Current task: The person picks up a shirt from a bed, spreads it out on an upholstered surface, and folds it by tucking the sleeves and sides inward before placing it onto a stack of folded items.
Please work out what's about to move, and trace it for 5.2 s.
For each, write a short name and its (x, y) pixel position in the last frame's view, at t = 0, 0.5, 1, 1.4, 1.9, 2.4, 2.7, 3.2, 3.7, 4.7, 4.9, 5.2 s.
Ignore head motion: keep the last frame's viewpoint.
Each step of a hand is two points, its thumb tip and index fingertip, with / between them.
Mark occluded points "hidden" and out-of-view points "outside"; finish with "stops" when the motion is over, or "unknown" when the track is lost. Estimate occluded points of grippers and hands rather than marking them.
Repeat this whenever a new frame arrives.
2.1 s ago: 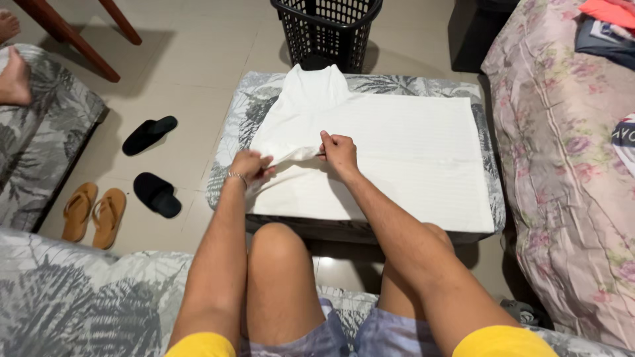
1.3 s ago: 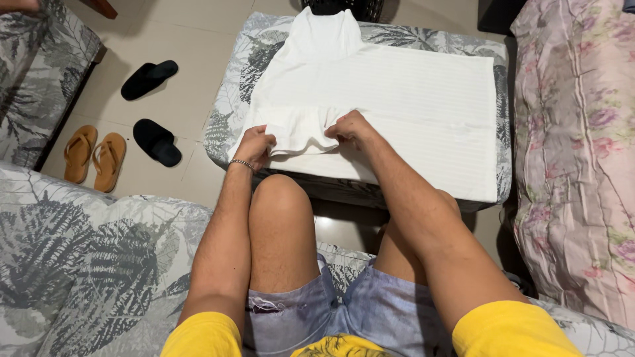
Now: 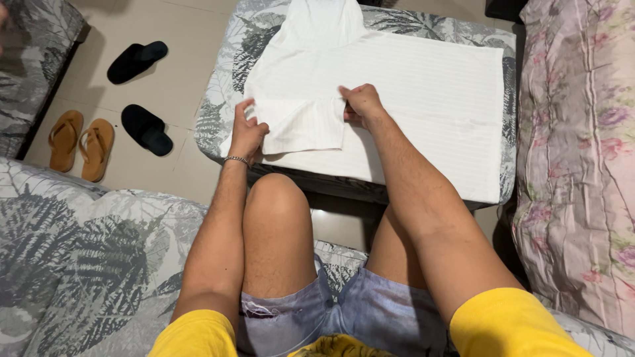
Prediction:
left hand: (265, 128)/(253, 102) (263, 112)/(261, 99) (255, 100)/(259, 94) (190, 126)/(181, 116) (244, 130)/(241, 130) (245, 134)/(241, 135) (237, 125)/(236, 122) (260, 96)/(261, 89) (261, 76)/(263, 69) (261, 97)/(254, 100) (259, 116)/(252, 114) (266, 114)/(253, 122)
right hand: (340, 91)/(348, 99) (342, 91)/(338, 90) (343, 94)/(341, 92) (338, 109)/(352, 109) (340, 116)/(356, 111) (341, 116)/(350, 121) (343, 118)/(352, 119) (345, 117)/(356, 112) (343, 113)/(354, 109) (344, 102)/(347, 110) (342, 109)/(344, 117) (339, 104)/(348, 119)

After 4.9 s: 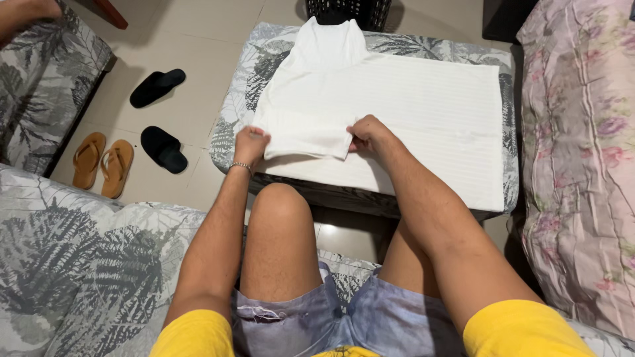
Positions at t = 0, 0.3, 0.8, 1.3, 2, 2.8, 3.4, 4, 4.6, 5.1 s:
white ribbed T-shirt: (377, 123) (379, 120) (383, 117) (375, 128) (376, 129) (374, 134) (377, 131) (380, 133) (387, 129) (381, 153)
left hand: (270, 137)/(263, 136) (276, 135)/(265, 143) (271, 106)/(268, 102) (228, 155)/(227, 147) (258, 158)/(251, 161) (242, 170)/(239, 165) (257, 115)/(256, 111) (316, 40)/(303, 32) (300, 37)/(303, 28) (270, 107)/(277, 102)
right hand: (347, 128)/(349, 136) (343, 123)/(353, 137) (367, 105)/(376, 104) (420, 125)/(425, 102) (497, 194)/(506, 205) (513, 207)/(514, 210) (498, 143)/(505, 137) (494, 74)/(495, 62) (514, 70)/(516, 66) (517, 136)/(517, 129)

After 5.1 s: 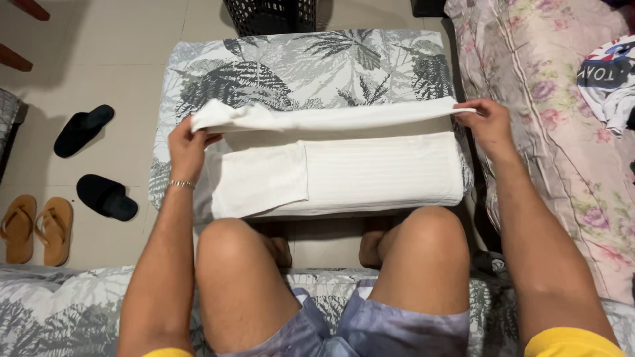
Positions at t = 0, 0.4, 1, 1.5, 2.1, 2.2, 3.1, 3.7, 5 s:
white ribbed T-shirt: (335, 154) (322, 164) (319, 178) (317, 181) (317, 181) (323, 176) (327, 168) (323, 167) (324, 155)
left hand: (206, 126)/(213, 120) (216, 176)/(219, 170) (206, 206)/(208, 200) (215, 221)/(216, 217) (204, 232)/(203, 242) (197, 214)/(194, 228) (209, 150)/(200, 142) (199, 144)/(192, 133) (226, 201)/(214, 196)
right hand: (461, 115)/(459, 108) (451, 157)/(450, 149) (466, 168)/(465, 162) (455, 198)/(454, 190) (459, 198)/(460, 192) (466, 175)/(470, 173) (443, 136)/(450, 123) (457, 123)/(460, 121) (270, 168)/(275, 159)

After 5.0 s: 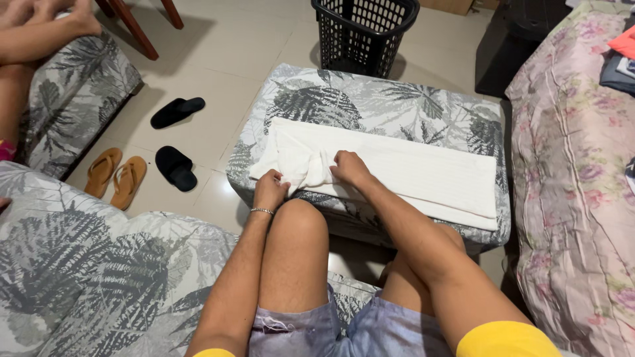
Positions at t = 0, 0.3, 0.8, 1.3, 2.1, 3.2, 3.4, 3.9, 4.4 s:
left hand: (287, 184)/(279, 178) (283, 180)/(280, 176) (274, 174)/(275, 177) (277, 173)/(274, 175) (277, 178)/(271, 180) (271, 174)/(269, 175) (269, 179)/(269, 175) (281, 184)/(273, 185) (265, 181)/(258, 178)
right hand: (331, 169)/(336, 163) (318, 164)/(327, 158) (319, 162)/(323, 161) (329, 155)/(328, 153) (335, 154)/(333, 153) (333, 152)/(330, 152) (333, 154)/(330, 152) (329, 161)/(326, 161) (328, 169)/(328, 168)

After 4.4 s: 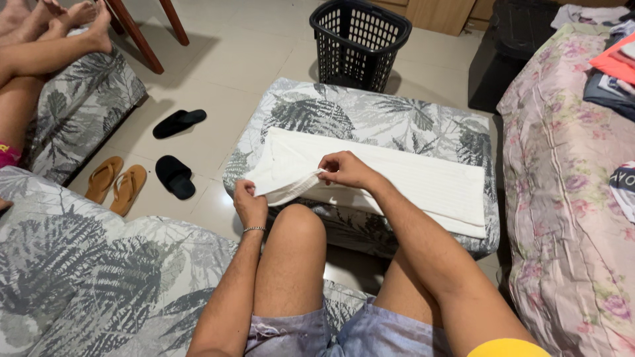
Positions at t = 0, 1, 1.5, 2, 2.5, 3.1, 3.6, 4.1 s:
white ribbed T-shirt: (371, 178) (363, 178) (360, 176) (360, 174) (359, 175) (359, 172) (368, 174) (368, 175)
left hand: (259, 188)/(252, 185) (265, 201)/(270, 190) (263, 197)/(268, 192) (264, 204)/(266, 191) (266, 214)/(270, 198) (265, 204)/(265, 198) (277, 153)/(275, 151) (290, 132)/(287, 133)
right hand: (321, 176)/(321, 175) (326, 168)/(332, 169) (324, 161)/(331, 165) (316, 164)/(320, 167) (318, 167)/(322, 170) (328, 164)/(326, 166) (341, 153)/(341, 156) (354, 155)/(352, 158)

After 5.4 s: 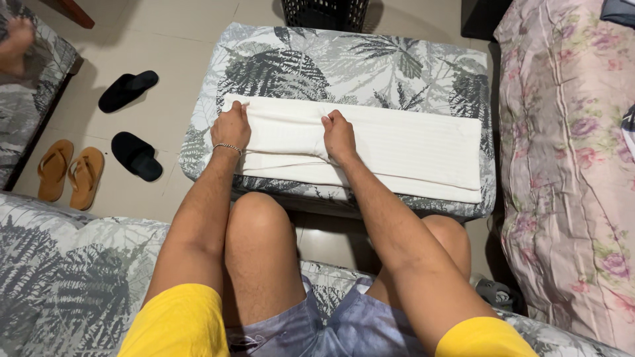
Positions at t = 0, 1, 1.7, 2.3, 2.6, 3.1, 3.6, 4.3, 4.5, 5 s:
left hand: (243, 107)/(239, 111) (246, 112)/(237, 115) (242, 112)/(229, 106) (278, 135)/(259, 109) (244, 124)/(231, 110) (245, 108)/(242, 102) (254, 104)/(245, 101) (261, 115)/(253, 99) (281, 128)/(268, 105) (352, 143)/(341, 132)
right hand: (324, 117)/(327, 121) (319, 114)/(329, 120) (319, 110)/(327, 105) (295, 142)/(311, 113) (333, 110)/(347, 96) (345, 148)/(361, 133) (344, 146)/(362, 126) (361, 124)/(377, 112) (415, 122)/(434, 119) (451, 166)/(470, 164)

